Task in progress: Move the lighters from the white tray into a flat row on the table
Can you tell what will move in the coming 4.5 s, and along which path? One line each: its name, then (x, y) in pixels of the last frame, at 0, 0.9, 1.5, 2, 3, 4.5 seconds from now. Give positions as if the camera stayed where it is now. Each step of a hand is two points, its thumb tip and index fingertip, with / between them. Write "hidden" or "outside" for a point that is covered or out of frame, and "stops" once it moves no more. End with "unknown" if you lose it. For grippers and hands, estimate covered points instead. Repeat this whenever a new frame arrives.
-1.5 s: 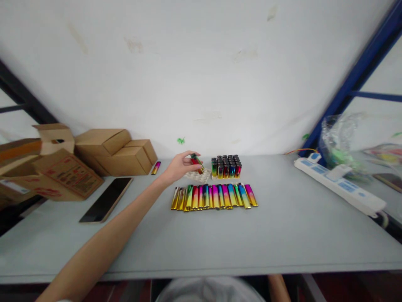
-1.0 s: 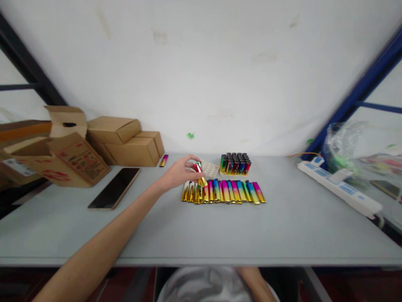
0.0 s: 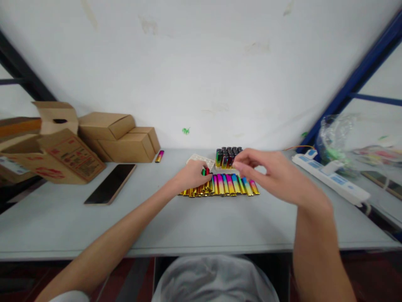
blue-green and gold lighters: (219, 159) (219, 158) (218, 153) (224, 151) (229, 174) (229, 183)
left hand: (212, 175)/(208, 177) (212, 172)/(209, 175) (211, 172)/(209, 174) (211, 172)/(209, 175) (225, 173)/(226, 167) (230, 196)/(230, 185)
right hand: (235, 168)/(233, 172) (217, 159)/(214, 152) (218, 155)/(215, 150) (227, 151)/(223, 145) (232, 172)/(228, 163) (227, 171)/(227, 171)

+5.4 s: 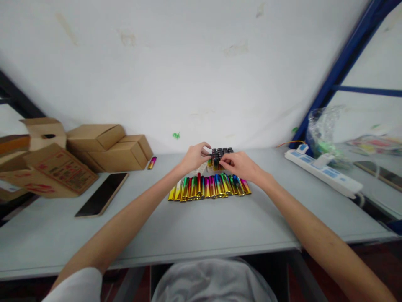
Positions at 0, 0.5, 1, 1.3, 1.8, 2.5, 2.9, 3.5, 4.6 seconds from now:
green and gold lighter: (210, 159) (207, 176) (208, 183) (207, 184) (207, 185) (207, 185) (207, 185) (207, 185) hidden
iridescent gold lighters: hidden hidden hidden (215, 158) (215, 158) (216, 157) (216, 156) (212, 157) (217, 181)
left hand: (211, 158)/(212, 151) (209, 163)/(208, 163) (210, 172)/(210, 175) (209, 171)/(208, 175) (221, 165)/(215, 143) (219, 163)/(219, 151) (219, 162)/(219, 150) (216, 155)/(213, 149) (223, 175)/(220, 174)
right hand: (221, 163)/(221, 167) (222, 159)/(222, 163) (224, 158)/(223, 162) (229, 153)/(228, 155) (236, 148)/(240, 156) (236, 149)/(241, 159) (236, 150)/(240, 160) stops

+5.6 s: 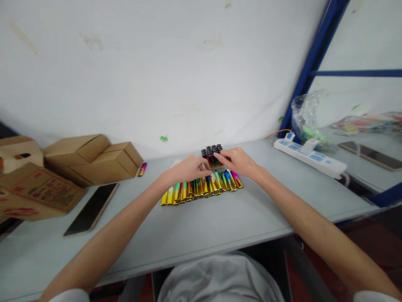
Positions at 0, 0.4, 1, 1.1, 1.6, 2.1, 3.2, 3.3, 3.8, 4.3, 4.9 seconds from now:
red and gold lighters: (205, 155) (205, 155) (205, 157) (204, 157) (196, 154) (195, 178) (196, 186) stops
left hand: (213, 174)/(210, 173) (207, 160)/(203, 163) (209, 163)/(207, 155) (209, 162)/(207, 155) (201, 156)/(198, 152) (203, 177)/(201, 172) (208, 176)/(197, 177) (207, 173)/(198, 175) (207, 200)/(205, 174) (206, 196)/(207, 175) (206, 198)/(211, 175)

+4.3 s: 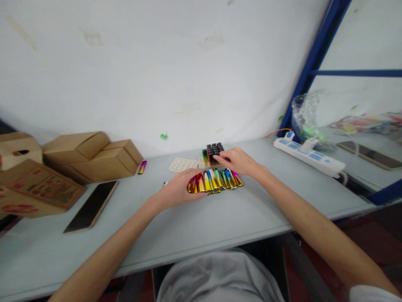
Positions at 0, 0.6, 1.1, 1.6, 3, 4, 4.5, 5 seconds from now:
green and gold lighter: (205, 156) (205, 156) (205, 156) (206, 155) (208, 175) (210, 179) stops
left hand: (206, 194)/(207, 173) (206, 196)/(211, 173) (208, 181)/(207, 161) (208, 156)/(208, 142) (209, 165)/(208, 169) (215, 160)/(212, 148) (211, 155)/(207, 149) (214, 153)/(211, 149)
right hand: (215, 158)/(225, 166) (215, 158)/(225, 166) (216, 155)/(225, 163) (220, 149)/(228, 159) (219, 152)/(227, 161) (219, 152)/(226, 161) (219, 152)/(227, 162) (214, 158)/(212, 158)

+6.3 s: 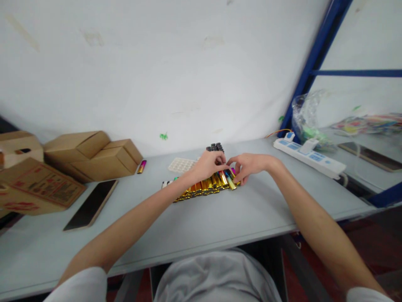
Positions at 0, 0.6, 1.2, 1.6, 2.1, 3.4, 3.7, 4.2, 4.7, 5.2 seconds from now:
purple and gold lighter: hidden hidden hidden hidden hidden (207, 151) (199, 144) (220, 154) (178, 163) (168, 183)
red and gold lighter: hidden hidden hidden hidden hidden (208, 151) (202, 145) (226, 155) (230, 172) (228, 176)
left hand: (231, 168)/(225, 166) (231, 174)/(227, 170) (231, 192)/(229, 171) (230, 189)/(229, 170) (229, 175)/(225, 166) (210, 154)/(208, 148) (206, 147)/(203, 142) (224, 156)/(226, 146) (183, 158)/(180, 153) (175, 175)/(172, 172)
right hand: (233, 185)/(226, 172) (234, 183)/(230, 174) (238, 195)/(231, 179) (237, 192)/(233, 179) (235, 188)/(228, 165) (234, 166)/(235, 157) (230, 158)/(231, 156) (224, 162)/(219, 154) (227, 174)/(223, 163) (222, 174)/(226, 168)

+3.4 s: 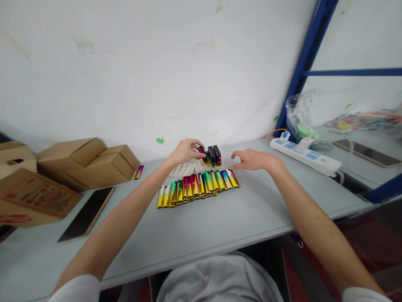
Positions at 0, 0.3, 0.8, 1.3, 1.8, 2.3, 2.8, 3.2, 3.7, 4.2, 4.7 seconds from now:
purple and gold lighter: (203, 154) (195, 148) (216, 157) (174, 168) (166, 188) (166, 196) stops
red and gold lighter: (205, 154) (198, 148) (222, 157) (228, 175) (226, 178) stops
green and gold lighter: hidden (207, 159) (207, 159) (207, 159) (207, 159) (207, 159) (207, 159) (207, 159) (207, 159) (207, 159) (199, 150)
left hand: (207, 157)/(204, 150) (202, 150)/(199, 145) (220, 159)/(222, 148) (179, 162)/(177, 157) (172, 179)/(169, 177) (174, 185)/(169, 186) (174, 186)/(168, 187) (165, 185)/(157, 185) (166, 191)/(159, 191) (192, 165)/(190, 161) (199, 148)/(197, 146)
right hand: (231, 168)/(232, 159) (227, 160)/(228, 158) (220, 165)/(216, 156) (224, 176)/(220, 166) (220, 176)/(223, 170) (218, 178)/(223, 173) (218, 176)/(223, 173) (217, 170)/(224, 170) (220, 167)/(225, 168) (225, 154)/(228, 158) (224, 155)/(228, 158)

